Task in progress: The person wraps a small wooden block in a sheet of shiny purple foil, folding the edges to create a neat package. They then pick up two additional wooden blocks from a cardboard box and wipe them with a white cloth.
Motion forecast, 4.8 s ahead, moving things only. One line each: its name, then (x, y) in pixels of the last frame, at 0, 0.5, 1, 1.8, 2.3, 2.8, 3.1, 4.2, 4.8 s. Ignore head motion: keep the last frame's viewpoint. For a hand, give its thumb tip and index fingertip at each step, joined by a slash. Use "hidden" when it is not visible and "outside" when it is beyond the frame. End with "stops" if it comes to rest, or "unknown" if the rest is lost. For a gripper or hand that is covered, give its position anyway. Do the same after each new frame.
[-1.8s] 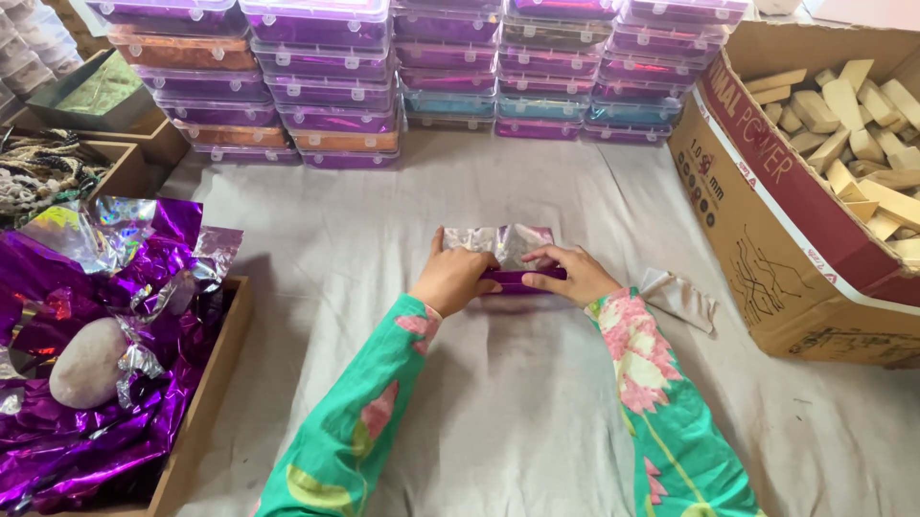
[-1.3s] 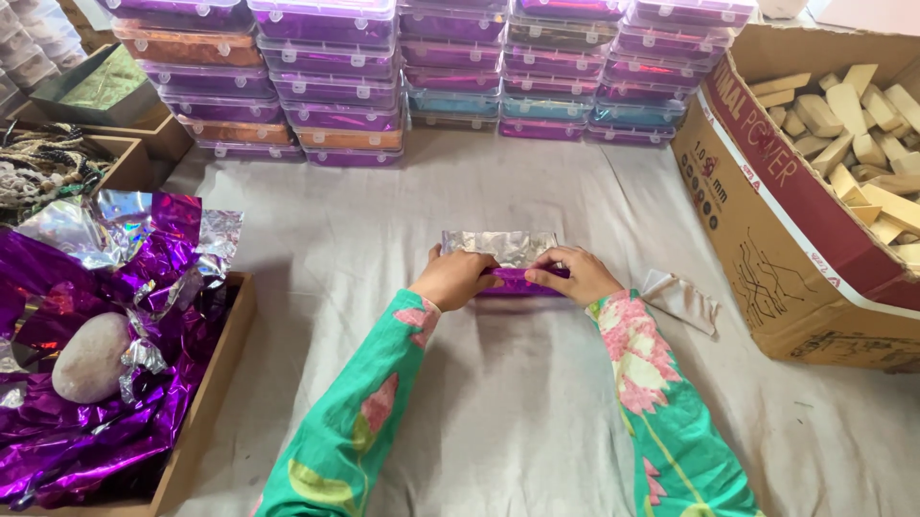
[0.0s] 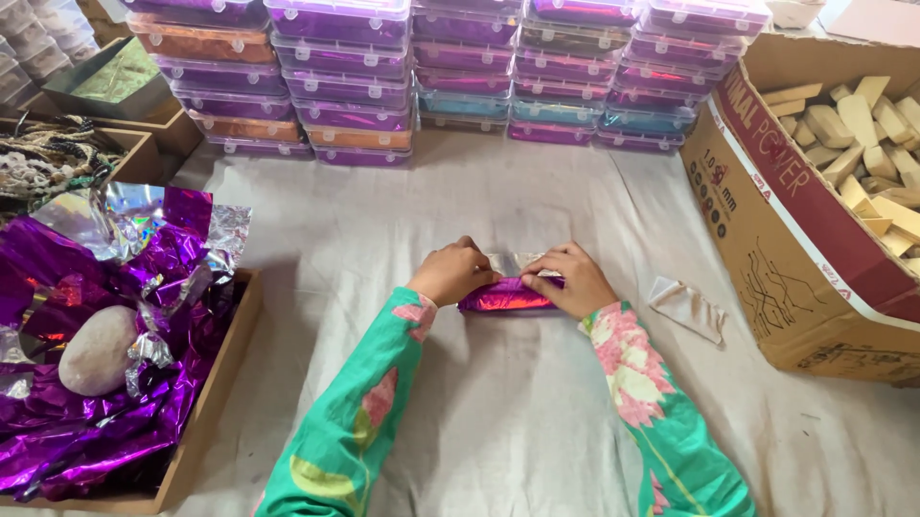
purple foil-wrapped package: (509, 292) (507, 289) (511, 287) (510, 287) (509, 286) (510, 285) (513, 285) (527, 292) (527, 291)
left hand: (496, 277)/(488, 273) (471, 272)/(450, 238) (455, 301)/(461, 267) (483, 260)/(480, 236) (493, 268)/(482, 267) (501, 300)/(492, 277) (499, 307)/(495, 278) (498, 299)/(499, 282) (497, 297)/(499, 281)
right hand: (530, 280)/(526, 271) (523, 308)/(525, 276) (524, 307)/(526, 274) (521, 307)/(523, 275) (521, 306)/(522, 274) (523, 305)/(528, 247) (525, 302)/(531, 268) (567, 272)/(559, 243) (570, 277)/(562, 257)

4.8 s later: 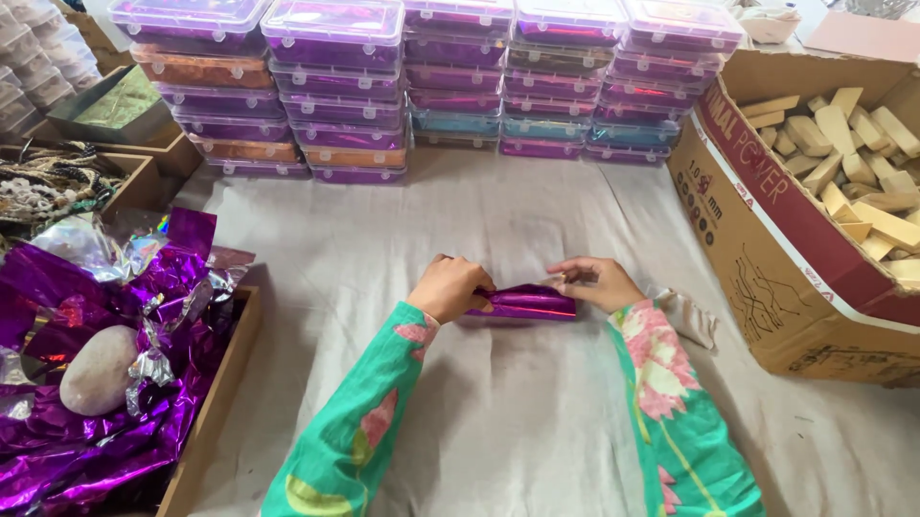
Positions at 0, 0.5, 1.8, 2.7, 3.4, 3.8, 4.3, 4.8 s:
purple foil-wrapped package: (519, 303) (509, 303) (513, 298) (411, 243) stops
small white cloth: (687, 316) (687, 316) (687, 316) (687, 316) (687, 316) (652, 299) (575, 263) (555, 285)
left hand: (490, 310)/(491, 294) (488, 304)/(491, 291) (496, 311)/(493, 295) (400, 252)/(394, 236) (400, 202)/(384, 169) (383, 168)/(386, 148) (518, 250)/(517, 241) (550, 310)/(558, 247)
right hand: (561, 288)/(552, 269) (520, 328)/(512, 280) (525, 309)/(517, 287) (554, 302)/(559, 277) (584, 302)/(584, 276) (649, 323)/(658, 285) (576, 277)/(576, 263) (562, 288)/(552, 276)

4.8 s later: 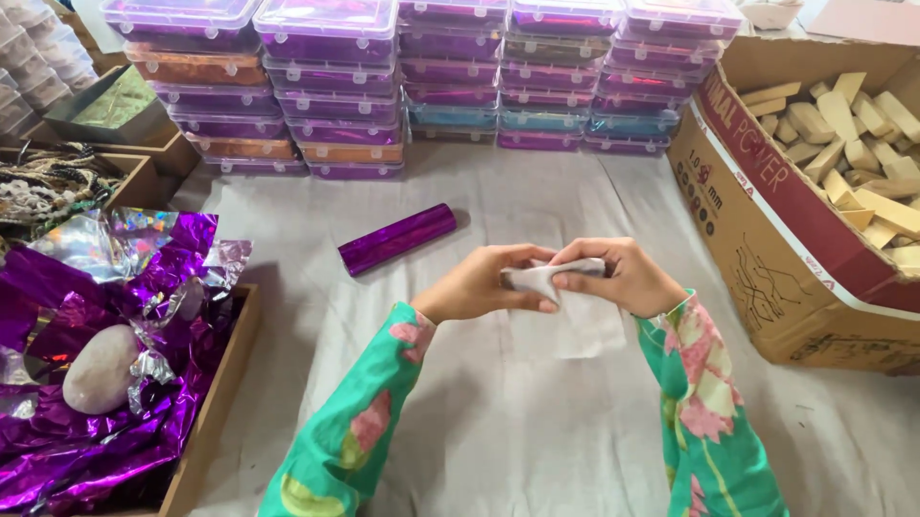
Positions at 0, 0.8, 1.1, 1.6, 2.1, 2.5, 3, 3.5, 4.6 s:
small white cloth: (553, 279) (580, 267) (598, 316) (602, 326) stops
small wooden block: hidden hidden hidden hidden hidden hidden (886, 205) (865, 221) (775, 172)
left hand: (549, 304)/(558, 241) (578, 309)/(593, 273) (627, 380)/(628, 340) (619, 373)/(623, 337) (619, 374)/(618, 340) (620, 371)/(620, 338) (623, 365)/(629, 328) (616, 372)/(625, 335) (608, 394)/(614, 358)
right hand: (562, 282)/(552, 270) (621, 229)/(623, 196) (642, 204)/(663, 154) (870, 77)/(915, 41) (814, 190)/(833, 170) (824, 205)/(845, 198) (907, 192)/outside (882, 246)/(904, 228) (775, 194)/(813, 181)

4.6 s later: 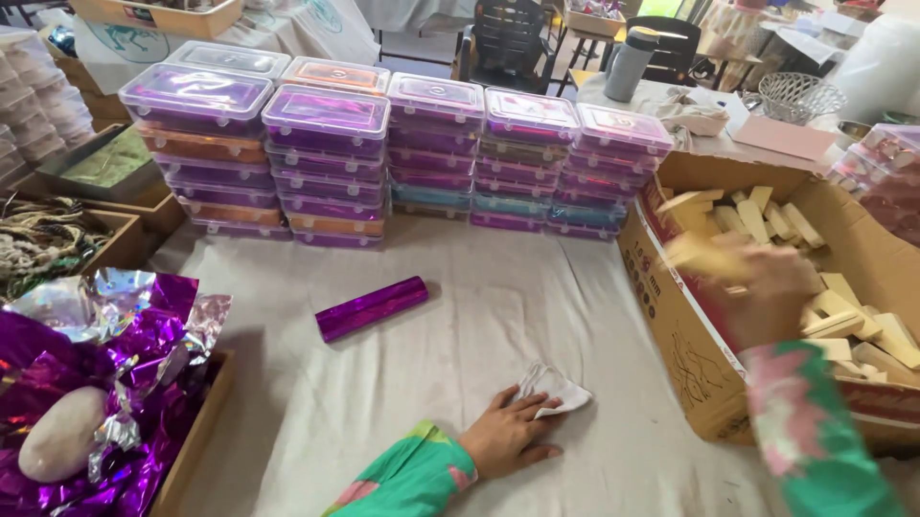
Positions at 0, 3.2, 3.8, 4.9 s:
small white cloth: (555, 389) (453, 361) (490, 340) (498, 341)
small wooden block: (704, 250) (455, 335) stops
small wooden block: (710, 264) (482, 347) (459, 361) (468, 365)
left hand: (553, 454)/(561, 416) outside (455, 388)/(451, 355) (459, 386)/(450, 330)
right hand: (704, 271)/(736, 261) (482, 383)/(462, 366) (514, 356)/(501, 329) (516, 364)/(497, 344)

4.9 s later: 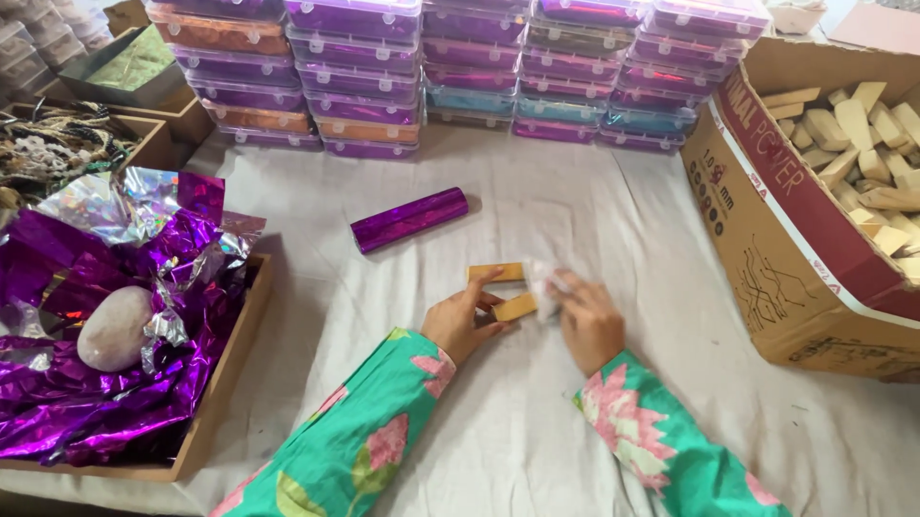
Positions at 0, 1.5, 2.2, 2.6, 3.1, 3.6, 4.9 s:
small white cloth: (545, 289) (505, 314) (541, 293) (516, 311) (519, 302) (525, 301) (513, 309)
small wooden block: (516, 307) (538, 298) (520, 307) (540, 297) (531, 302) (530, 302) (542, 297)
right hand: (567, 309)/(547, 287) (533, 340)/(509, 320) (562, 311)/(538, 289) (540, 329)/(516, 310) (548, 323)/(521, 303) (552, 321)/(526, 301) (540, 331)/(515, 311)

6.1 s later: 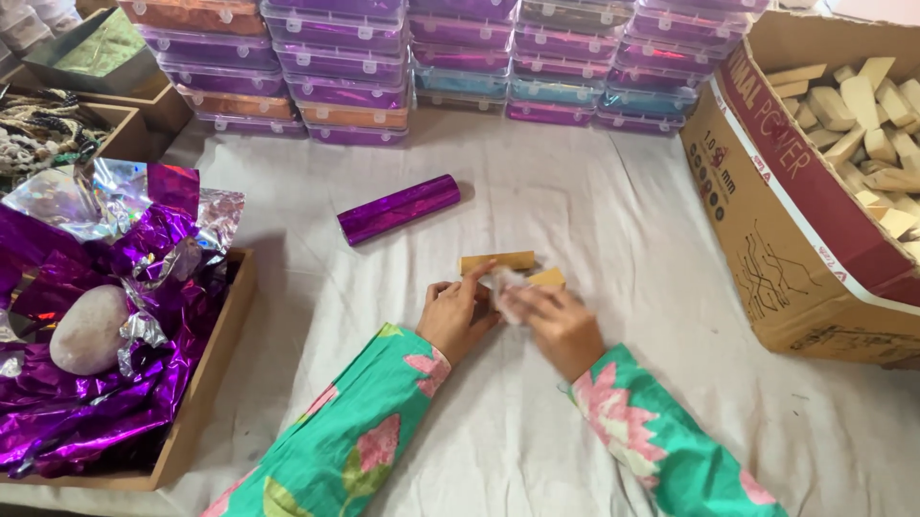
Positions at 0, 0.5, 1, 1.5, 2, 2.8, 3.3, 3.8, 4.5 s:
small white cloth: (507, 293) (512, 292) (517, 291) (517, 291) (509, 295) (558, 279) (541, 286) (553, 278) (507, 293)
small wooden block: (536, 284) (533, 285) (527, 290) (528, 291) (538, 285) (520, 289) (515, 299) (518, 291) (532, 278)
left hand: (496, 321)/(488, 260) (500, 321)/(494, 268) (502, 321)/(492, 262) (502, 323)/(488, 256) (498, 321)/(491, 258) (498, 316)/(487, 265) (506, 330)/(505, 310) (505, 317)/(501, 293) (495, 321)/(496, 265)
right hand: (534, 317)/(507, 296) (537, 314)/(507, 292) (542, 311)/(515, 291) (543, 312)/(516, 292) (535, 317)/(507, 297) (578, 288)/(563, 269) (560, 298)/(541, 278) (573, 290)/(554, 266) (532, 321)/(506, 298)

